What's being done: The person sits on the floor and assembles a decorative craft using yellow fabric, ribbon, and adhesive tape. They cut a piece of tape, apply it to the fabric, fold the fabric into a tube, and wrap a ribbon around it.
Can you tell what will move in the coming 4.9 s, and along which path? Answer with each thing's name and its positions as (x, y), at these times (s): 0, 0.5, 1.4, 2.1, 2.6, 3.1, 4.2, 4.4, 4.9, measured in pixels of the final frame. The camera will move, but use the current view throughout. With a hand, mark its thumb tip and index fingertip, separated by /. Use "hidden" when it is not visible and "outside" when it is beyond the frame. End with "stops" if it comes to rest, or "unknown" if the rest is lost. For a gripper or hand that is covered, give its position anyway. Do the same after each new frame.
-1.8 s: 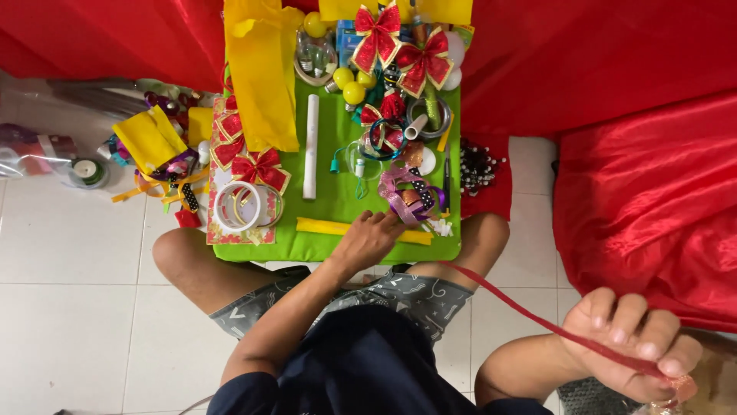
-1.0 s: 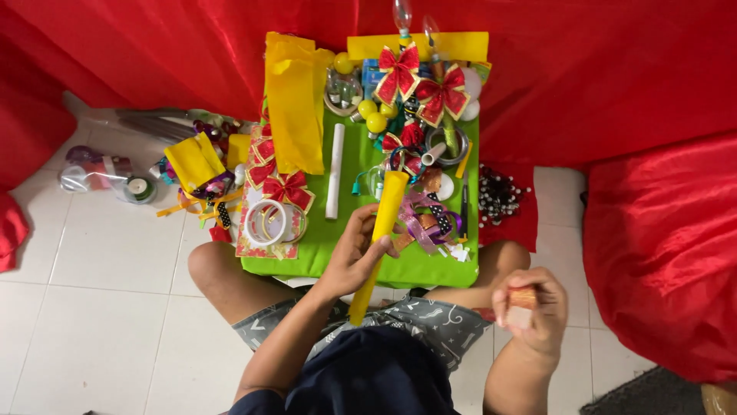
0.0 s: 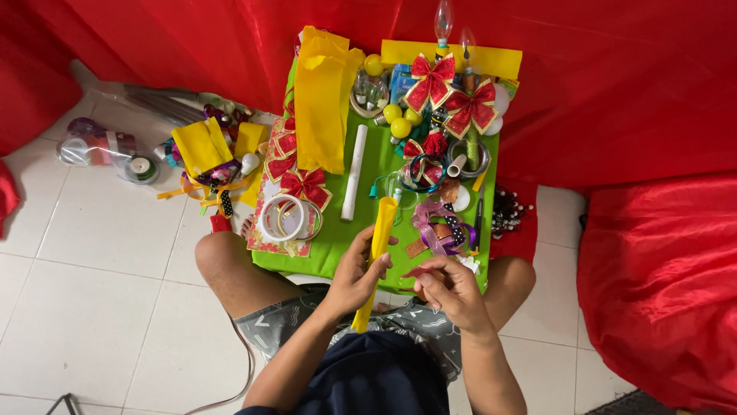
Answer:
yellow fabric-wrapped tube: (374, 265) (375, 274) (327, 263) (305, 268) (310, 267) (315, 266) (385, 277) (390, 283) (382, 286)
copper glitter ribbon strip: (419, 277) (399, 273) (429, 245) (418, 132) (354, 200) (370, 216) (384, 210) stops
left hand: (386, 256)/(382, 223) (376, 254)/(391, 243) (321, 239)/(329, 224) (297, 246)/(305, 231) (303, 244)/(310, 229) (309, 245)/(315, 228) (380, 262)/(391, 249) (387, 270)/(391, 257) (386, 277)/(382, 256)
right hand: (425, 279)/(419, 271) (402, 279)/(402, 282) (490, 239)/(477, 238) (454, 126)/(443, 130) (358, 253)/(357, 252) (360, 293)/(360, 267) (389, 295)/(375, 271) (385, 286)/(373, 262) (383, 280)/(365, 285)

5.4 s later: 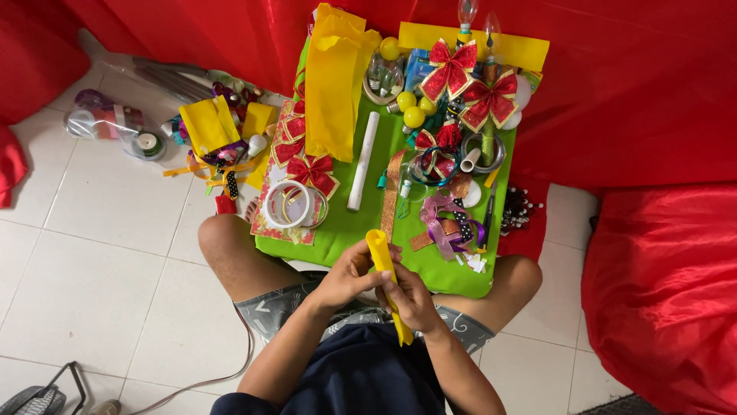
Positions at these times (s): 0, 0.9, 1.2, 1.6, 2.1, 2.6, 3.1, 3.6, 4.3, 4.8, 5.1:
yellow fabric-wrapped tube: (389, 286) (405, 276) (408, 274) (414, 274) (410, 280) (413, 278) (414, 280) (416, 284) (414, 297) (414, 300) (416, 303)
left hand: (391, 275)/(394, 252) (394, 260)/(390, 247) (396, 260)/(394, 245) (400, 260)/(400, 247) (395, 268)/(390, 260) (395, 262)/(399, 246) (396, 266)/(397, 257) (400, 273)/(403, 268) (394, 290)/(389, 285) (394, 293)/(392, 286) (395, 300)/(397, 289)
right hand: (389, 280)/(368, 273) (400, 271)/(392, 248) (401, 270)/(397, 244) (404, 272)/(401, 247) (396, 279)/(393, 254) (399, 272)/(400, 248) (400, 276)/(400, 252) (402, 283)/(401, 260) (398, 295)/(392, 273) (398, 300)/(389, 281) (400, 304)/(392, 281)

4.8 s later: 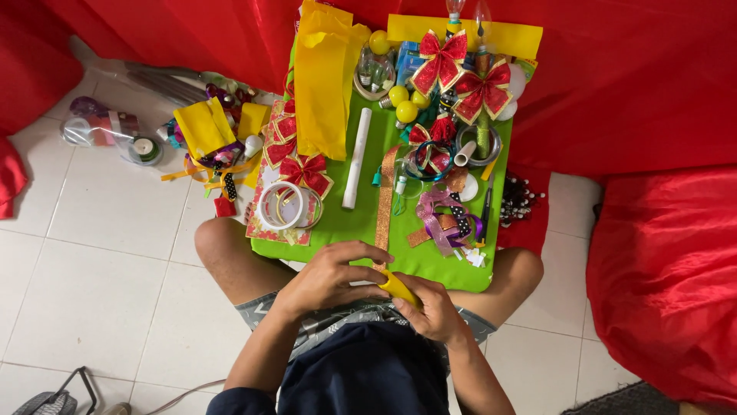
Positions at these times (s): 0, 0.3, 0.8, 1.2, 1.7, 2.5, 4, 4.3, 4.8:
yellow fabric-wrapped tube: (410, 299) (413, 301) (414, 295) (418, 292) (411, 296) (421, 292) (428, 289) (420, 267) (383, 246)
left hand: (389, 293)/(386, 285) (390, 300)/(392, 288) (392, 295)/(389, 278) (390, 298)/(384, 287) (381, 298)/(377, 285) (386, 294)/(384, 289) (399, 299)/(396, 272) (395, 279)/(408, 295) (378, 255)/(385, 242)
right hand: (395, 299)/(385, 279) (396, 302)/(389, 280) (398, 295)/(392, 267) (397, 297)/(391, 271) (388, 301)/(386, 276) (400, 295)/(395, 274) (431, 304)/(439, 279) (423, 303)/(442, 303) (392, 323)/(413, 278)

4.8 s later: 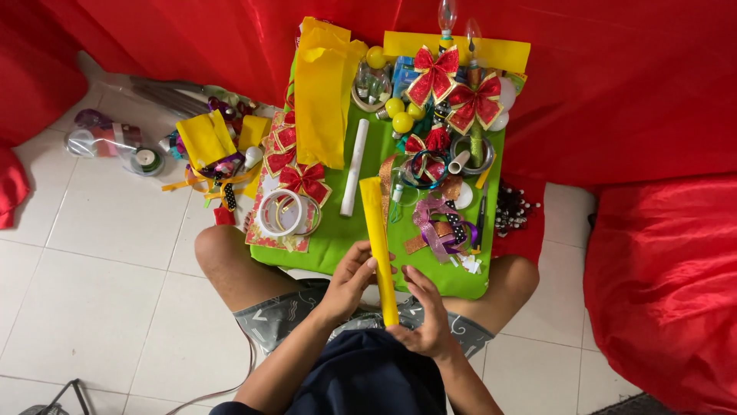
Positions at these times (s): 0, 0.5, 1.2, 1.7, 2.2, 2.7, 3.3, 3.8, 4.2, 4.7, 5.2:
yellow fabric-wrapped tube: (380, 251) (392, 272) (402, 270) (399, 269) (398, 271) (395, 271) (375, 275) (373, 276) (369, 284) stops
left hand: (375, 261)/(382, 248) (380, 277)/(399, 263) (400, 279)/(405, 267) (399, 275)/(401, 262) (400, 272)/(407, 253) (396, 271)/(400, 253) (393, 273)/(399, 258) (390, 272)/(396, 256) (396, 281)/(403, 269) (393, 280)/(401, 269) (394, 288)/(401, 279)
right hand: (388, 328)/(409, 283) (420, 264)/(413, 243) (408, 265)/(410, 247) (405, 274)/(410, 254) (406, 273)/(415, 266) (408, 273)/(411, 260) (401, 274)/(403, 264) (400, 273)/(406, 253) (403, 279)/(402, 268) (402, 282)/(414, 268) (401, 284)/(406, 281)

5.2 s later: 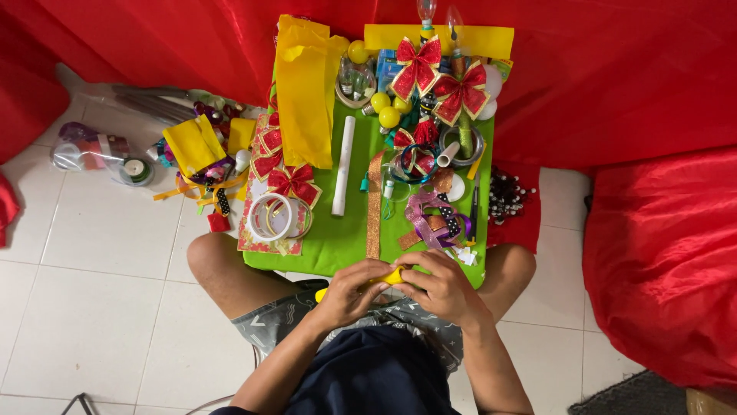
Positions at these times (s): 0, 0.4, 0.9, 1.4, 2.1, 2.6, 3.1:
yellow fabric-wrapped tube: (362, 285) (365, 284) (365, 287) (357, 272) (346, 268) (364, 257) (361, 256)
left hand: (388, 286)/(395, 277) (385, 281)/(395, 270) (390, 291)/(397, 277) (389, 287)/(387, 277) (381, 277)/(384, 270) (371, 267)/(366, 247) (329, 231)/(336, 215)
right hand: (395, 282)/(400, 279) (391, 283)/(399, 277) (405, 285)/(398, 283) (390, 294)/(395, 282) (386, 286)/(384, 273) (398, 281)/(401, 259) (380, 294)/(373, 270)

